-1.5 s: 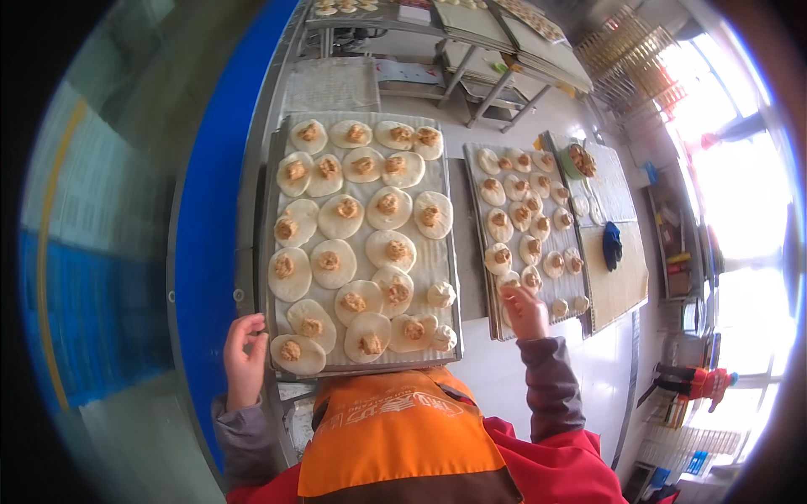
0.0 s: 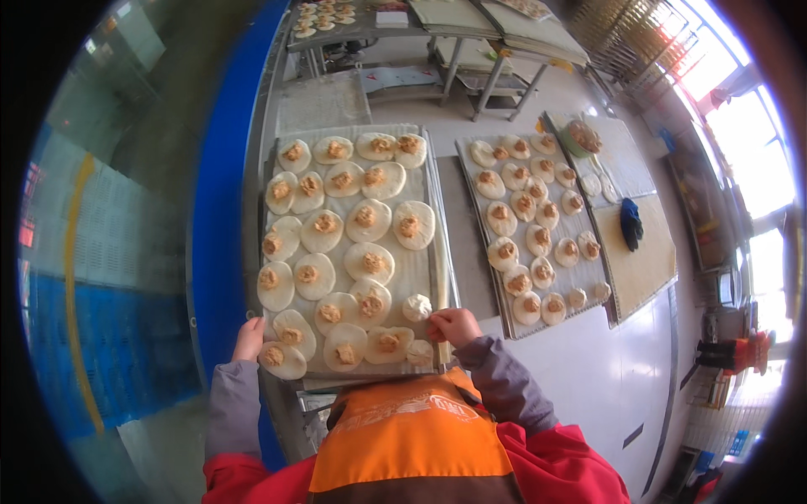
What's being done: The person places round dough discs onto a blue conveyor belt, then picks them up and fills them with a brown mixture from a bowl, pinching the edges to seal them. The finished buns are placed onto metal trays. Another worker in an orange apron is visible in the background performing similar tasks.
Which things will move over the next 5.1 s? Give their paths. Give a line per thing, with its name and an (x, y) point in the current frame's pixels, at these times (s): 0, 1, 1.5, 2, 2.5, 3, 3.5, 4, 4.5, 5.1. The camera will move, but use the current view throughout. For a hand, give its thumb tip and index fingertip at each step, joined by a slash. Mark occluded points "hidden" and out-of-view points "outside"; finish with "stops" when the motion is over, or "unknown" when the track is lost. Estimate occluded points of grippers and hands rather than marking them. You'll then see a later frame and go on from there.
wire tray of filled dough discs: (351, 252) (387, 266) (576, 268) (672, 257) (654, 244) (647, 240) stops
blue and black cloth: (630, 223) (630, 223) (630, 223) (630, 223) (630, 223) (619, 219) (608, 215) (621, 214) stops
left hand: (262, 319)/(266, 320) (271, 341)/(280, 327) (468, 319)/(469, 304) (621, 278)/(621, 266) (617, 264)/(611, 263) (606, 228)/(607, 210) (595, 221)/(593, 209) (602, 274)/(602, 261) (347, 333)/(346, 319) (274, 252)/(260, 258)
right hand: (434, 319)/(430, 324) (486, 325)/(481, 320) (622, 328)/(616, 327) (680, 316)/(677, 316) (664, 295)/(661, 294) (663, 293)/(659, 294) (659, 287)/(655, 284) (680, 286)/(679, 279) (624, 275)/(618, 272) (454, 197)/(436, 218)

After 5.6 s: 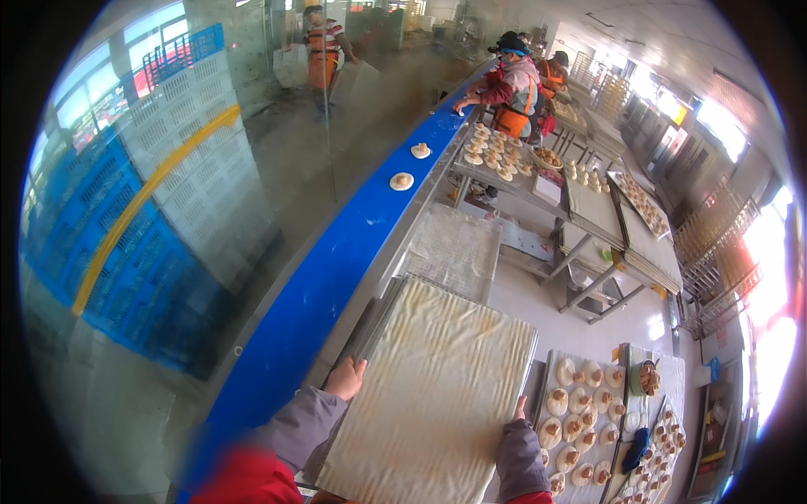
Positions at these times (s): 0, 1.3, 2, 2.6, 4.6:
dough disc with filling: (401, 181) (339, 268) (284, 321) (275, 378) (641, 498)
dough disc with filling: (421, 150) (421, 150) (351, 265) (297, 316) (610, 432)
left hand: (364, 362)/(355, 366) (348, 276)/(334, 259) (307, 347)/(303, 321) (258, 422)/(254, 392) (561, 472)/(571, 458)
right hand: (521, 393)/(502, 396) (469, 302)/(465, 294) (357, 263)/(348, 255) (295, 328)/(299, 309) (640, 495)/(638, 501)

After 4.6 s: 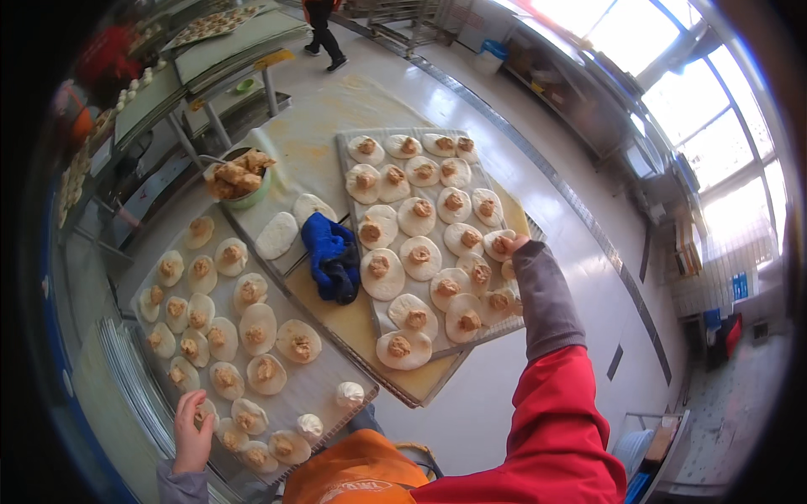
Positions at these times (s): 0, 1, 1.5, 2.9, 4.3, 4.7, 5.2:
dough disc with filling: hidden (136, 437) (153, 455) hidden hidden hidden hidden
dough disc with filling: hidden hidden hidden (147, 485) outside outside outside
left hand: (211, 420)/(204, 395) (122, 455)/(119, 455) (134, 478)/(125, 467) (142, 486)/(145, 486) outside outside outside/(136, 492)
right hand: (500, 239)/(510, 242) (146, 353)/(140, 338) (130, 466)/(123, 445) (146, 379)/(146, 377) outside outside (99, 398)/(86, 380)

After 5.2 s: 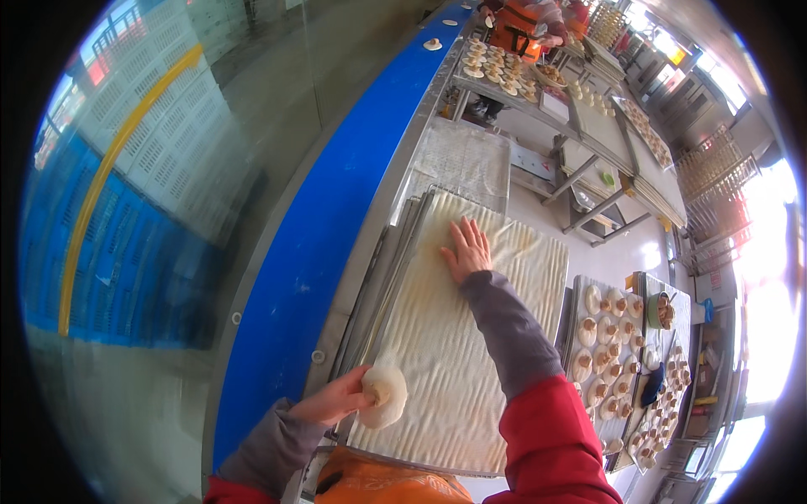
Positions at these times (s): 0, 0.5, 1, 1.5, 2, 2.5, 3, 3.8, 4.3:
dough disc with filling: (382, 396) (459, 249) (459, 223) (457, 217) (452, 217) stops
dough disc with filling: (432, 44) (432, 44) (432, 44) (432, 44) (432, 44) (354, 158) (328, 204) (309, 297) (492, 250)
left hand: (377, 398)/(385, 372) (459, 259)/(446, 229) (359, 287)/(356, 267) (417, 365)/(425, 333) (415, 364)/(424, 336) (348, 162)/(340, 160) (338, 208)/(338, 203) (311, 326)/(299, 305) (377, 243)/(377, 223)
right hand: (443, 248)/(454, 221) (464, 237)/(466, 228) (453, 213)/(462, 198) (463, 207)/(471, 202) (454, 222)/(455, 199) (456, 246)/(448, 227) (449, 271)/(438, 257) (375, 314)/(369, 284) (496, 241)/(494, 239)

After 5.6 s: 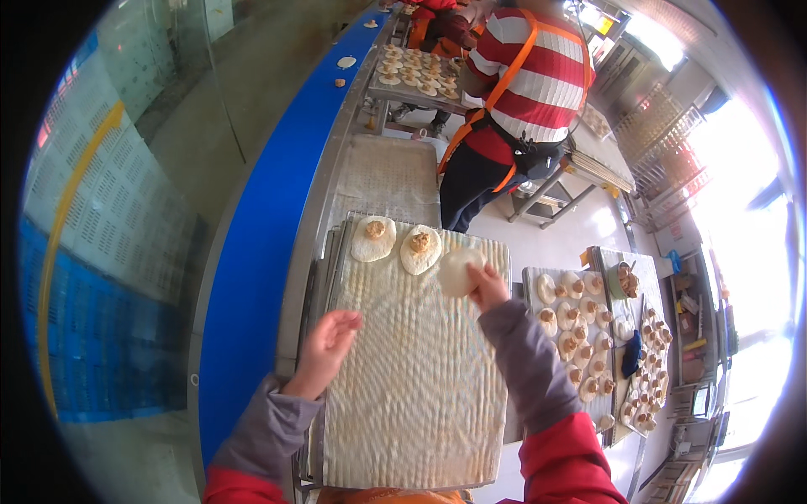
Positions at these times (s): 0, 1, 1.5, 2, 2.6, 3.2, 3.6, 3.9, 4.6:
plain dough disc: (460, 271) (457, 251) stops
lump of brown filling: (339, 82) (339, 82) (339, 82) (272, 225) (263, 208) (250, 286) (257, 354) (439, 373) (498, 247)
plain dough disc: (347, 62) (347, 62) (347, 62) (347, 62) (268, 213) (257, 289) (266, 356) (454, 364) (495, 259)
left hand: (354, 332)/(355, 314) (278, 283)/(284, 278) (290, 196)/(291, 198) (295, 232)/(287, 227) (279, 213)/(274, 209) (250, 296)/(241, 286) (261, 354)/(255, 332) (418, 373)/(412, 341) (374, 386)/(368, 364)
right hand: (469, 264)/(464, 264) (456, 275)/(453, 254) (458, 347)/(450, 337) (465, 353)/(458, 348) (456, 362)/(448, 359) (434, 375)/(426, 369) (433, 378)/(426, 369) (418, 367)/(410, 344) (487, 252)/(496, 247)

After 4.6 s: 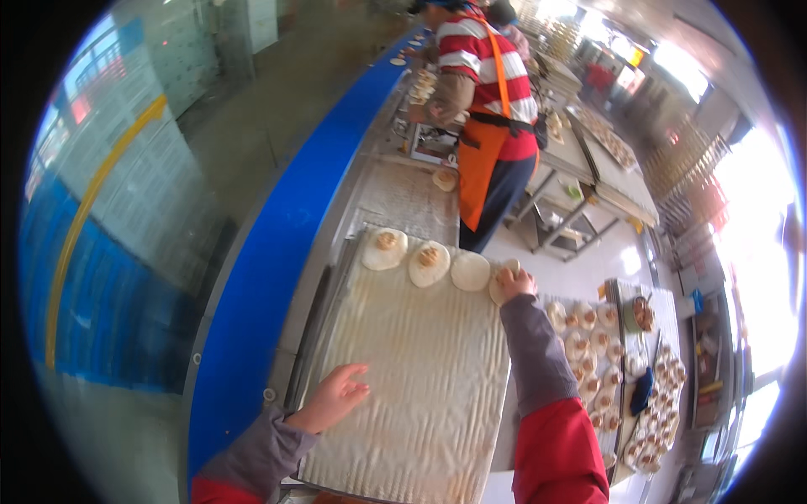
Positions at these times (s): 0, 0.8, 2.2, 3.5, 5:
dough disc with filling: hidden hidden hidden (614, 477) (641, 496)
left hand: (366, 391)/(365, 369) (303, 419)/(302, 403) (378, 447)/(382, 431) (548, 470)/(552, 457) (574, 493)/(570, 478)
right hand: (500, 276)/(511, 273) (505, 278)/(512, 268) (529, 482)/(529, 475) (593, 471)/(592, 467) (580, 489)/(583, 483)

